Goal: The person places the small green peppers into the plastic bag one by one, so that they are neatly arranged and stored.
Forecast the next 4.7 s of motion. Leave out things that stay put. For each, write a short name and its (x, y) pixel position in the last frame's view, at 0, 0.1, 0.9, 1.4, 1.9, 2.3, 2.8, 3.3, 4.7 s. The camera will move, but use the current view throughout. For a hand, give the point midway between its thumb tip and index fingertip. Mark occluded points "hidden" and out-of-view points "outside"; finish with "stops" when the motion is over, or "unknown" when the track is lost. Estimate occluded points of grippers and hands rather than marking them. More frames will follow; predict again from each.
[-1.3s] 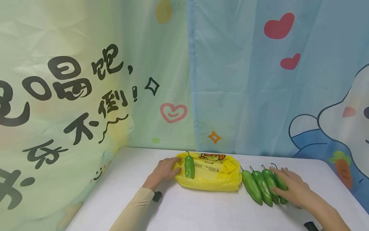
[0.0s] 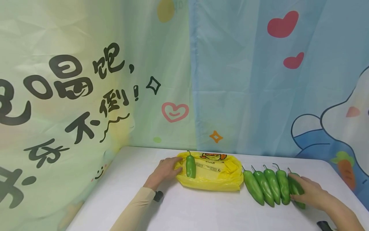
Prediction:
green pepper with short stem: (296, 189) (296, 189) (298, 189) (298, 189) (299, 188) (299, 187) (298, 186) (296, 184) (283, 180)
right hand: (290, 185) (290, 185) (290, 184) (291, 184) (292, 183) (292, 182) (291, 179) (290, 177) (277, 173)

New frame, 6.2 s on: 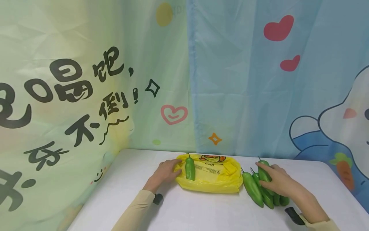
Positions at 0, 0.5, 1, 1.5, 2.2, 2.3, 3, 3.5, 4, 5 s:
green pepper with short stem: (265, 178) (260, 176) (254, 175) (249, 174) (241, 172) (239, 171) (231, 169) (224, 167) (218, 167) (206, 168)
right hand: (260, 171) (255, 170) (250, 170) (245, 169) (237, 166) (236, 166) (228, 164) (220, 163) (215, 162) (205, 164)

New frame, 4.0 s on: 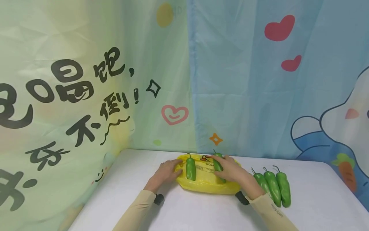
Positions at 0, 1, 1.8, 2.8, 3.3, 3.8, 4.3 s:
green pepper with short stem: (219, 167) (207, 169) (202, 169) stops
right hand: (216, 163) (205, 164) (201, 166) (199, 166) (199, 166) (200, 166) (203, 167)

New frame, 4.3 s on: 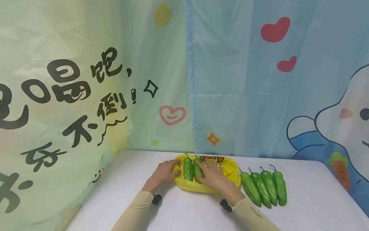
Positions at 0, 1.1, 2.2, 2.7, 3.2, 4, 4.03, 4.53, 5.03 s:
right hand: (201, 167) (209, 168) (217, 170) (223, 171) (229, 170) (237, 173) (237, 173) (247, 174) (257, 174)

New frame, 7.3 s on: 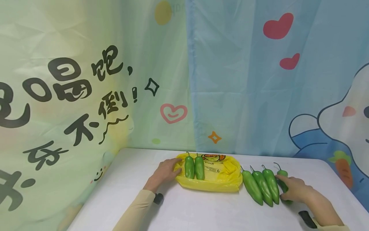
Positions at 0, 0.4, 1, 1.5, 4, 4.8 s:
green pepper with long curved stem: (284, 186) (286, 186) (287, 185) (286, 185) (272, 177) (265, 173)
right hand: (280, 185) (281, 184) (281, 183) (280, 183) (268, 174) (261, 171)

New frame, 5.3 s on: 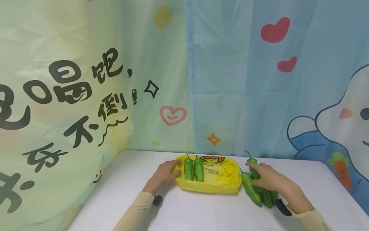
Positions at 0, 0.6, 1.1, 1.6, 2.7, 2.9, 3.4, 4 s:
green pepper with long curved stem: (255, 173) (245, 169) (239, 168) (232, 166) (217, 167) (215, 167) (211, 168) (208, 168)
right hand: (251, 171) (242, 167) (236, 166) (230, 164) (214, 163) (213, 163) (210, 165) (207, 164)

